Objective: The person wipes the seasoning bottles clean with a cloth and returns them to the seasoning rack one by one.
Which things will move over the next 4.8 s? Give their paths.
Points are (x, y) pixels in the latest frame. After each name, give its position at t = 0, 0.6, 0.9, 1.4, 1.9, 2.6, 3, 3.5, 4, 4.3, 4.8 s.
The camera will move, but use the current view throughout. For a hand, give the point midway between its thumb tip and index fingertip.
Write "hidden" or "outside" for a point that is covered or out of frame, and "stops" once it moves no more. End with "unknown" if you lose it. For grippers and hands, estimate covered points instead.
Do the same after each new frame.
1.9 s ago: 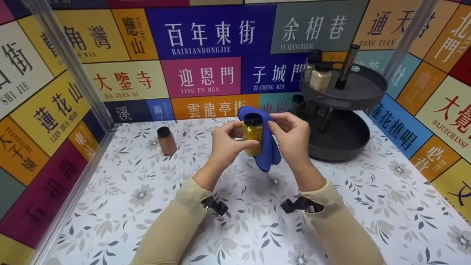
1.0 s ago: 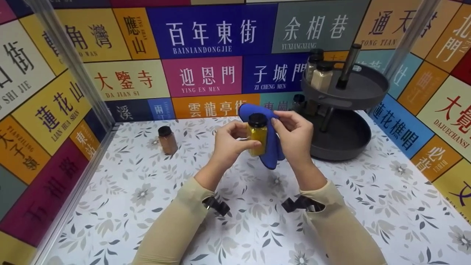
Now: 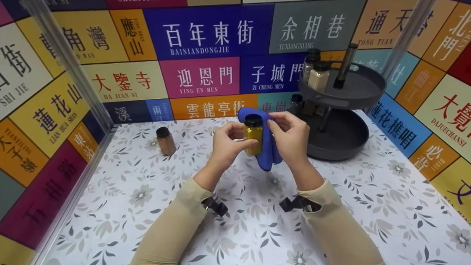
yellow seasoning bottle with black cap: (253, 135) (246, 131) (247, 133) (246, 132) (249, 133) (243, 130) (250, 135) (242, 128) (240, 124) (236, 125) (236, 125)
blue cloth: (268, 144) (256, 166) (263, 147) (261, 158) (263, 154) (254, 167) (265, 148) (255, 165) (258, 151) (246, 152) (254, 148)
left hand: (256, 130) (249, 124) (252, 126) (251, 126) (253, 127) (248, 122) (254, 128) (247, 121) (244, 119) (239, 117) (239, 119)
right hand: (271, 115) (260, 133) (266, 117) (262, 126) (265, 122) (259, 135) (266, 119) (260, 131) (266, 121) stops

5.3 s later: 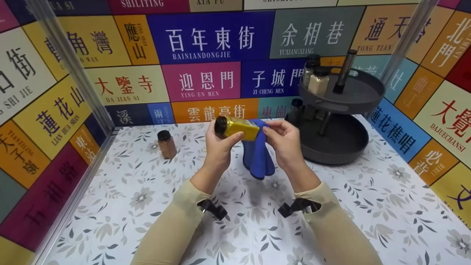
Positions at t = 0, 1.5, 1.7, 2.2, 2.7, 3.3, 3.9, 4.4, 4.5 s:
yellow seasoning bottle with black cap: (237, 129) (238, 130) (237, 130) (237, 130) (236, 129) (236, 129) (255, 139) (285, 121) (290, 118)
blue cloth: (258, 152) (254, 158) (251, 158) (246, 157) (252, 153) (254, 160) (263, 179) stops
left hand: (240, 122) (242, 126) (242, 125) (241, 124) (240, 123) (241, 125) (257, 138) (286, 120) (291, 117)
right hand: (267, 124) (265, 133) (268, 130) (265, 131) (264, 132) (265, 135) (299, 135) (311, 145) (313, 146)

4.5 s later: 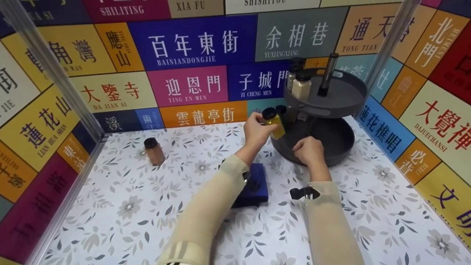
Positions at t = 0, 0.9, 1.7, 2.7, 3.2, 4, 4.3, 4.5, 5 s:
yellow seasoning bottle with black cap: (274, 124) (283, 132) stops
blue cloth: (253, 185) (253, 185) (253, 185) (243, 157) (244, 162) (250, 167) (251, 167) (244, 168) (251, 168)
brown seasoning bottle with black cap: (155, 152) (155, 152) (153, 149) (194, 134) (227, 149) (230, 153) (234, 155) (231, 152) (234, 155)
left hand: (276, 121) (281, 129) (161, 138) (200, 134) (233, 148) (237, 150) (240, 153) (238, 150) (242, 153)
right hand: (299, 149) (302, 148) (268, 157) (256, 138) (251, 135) (249, 142) (251, 139) stops

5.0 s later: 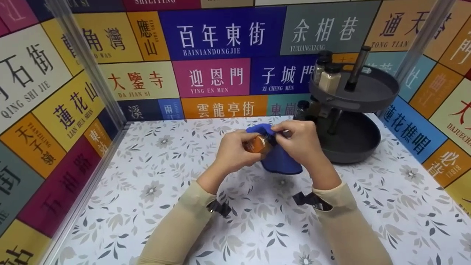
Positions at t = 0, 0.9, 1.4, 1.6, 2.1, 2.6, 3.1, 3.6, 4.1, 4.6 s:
brown seasoning bottle with black cap: (258, 144) (258, 142) (255, 140) (259, 143) (252, 137) (256, 141) (254, 139) (256, 139) (254, 141) (252, 136)
left hand: (267, 142) (264, 139) (263, 139) (266, 141) (260, 135) (263, 140) (261, 137) (262, 138) (261, 139) (259, 134)

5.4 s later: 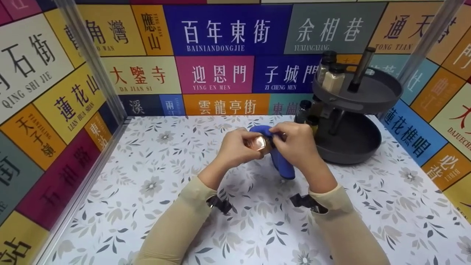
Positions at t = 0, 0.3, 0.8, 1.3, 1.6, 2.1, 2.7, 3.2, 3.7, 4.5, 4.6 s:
blue cloth: (280, 155) (272, 151) (279, 158) (271, 158) (281, 155) (272, 148) (260, 165) (263, 150) (261, 165) (261, 168) (265, 164)
brown seasoning bottle with black cap: (260, 144) (256, 138) (259, 140) (258, 135) (258, 137) (260, 135) (253, 129) stops
left hand: (266, 141) (263, 136) (266, 138) (266, 133) (266, 136) (267, 129) (259, 122) stops
right hand: (276, 129) (279, 131) (280, 130) (284, 129) (282, 130) (280, 119) (270, 135) (271, 126) (270, 135) (271, 138) (272, 133)

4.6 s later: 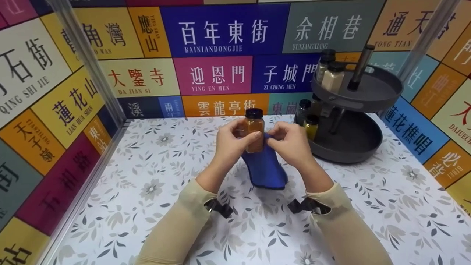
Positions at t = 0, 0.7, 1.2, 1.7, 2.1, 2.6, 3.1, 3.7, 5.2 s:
blue cloth: (265, 165) (260, 170) (270, 143) (264, 165) (269, 150) (265, 167) (265, 169) (272, 139) (278, 157)
right hand: (272, 134) (270, 139) (275, 124) (272, 134) (275, 126) (273, 134) (273, 137) (278, 122) (279, 126)

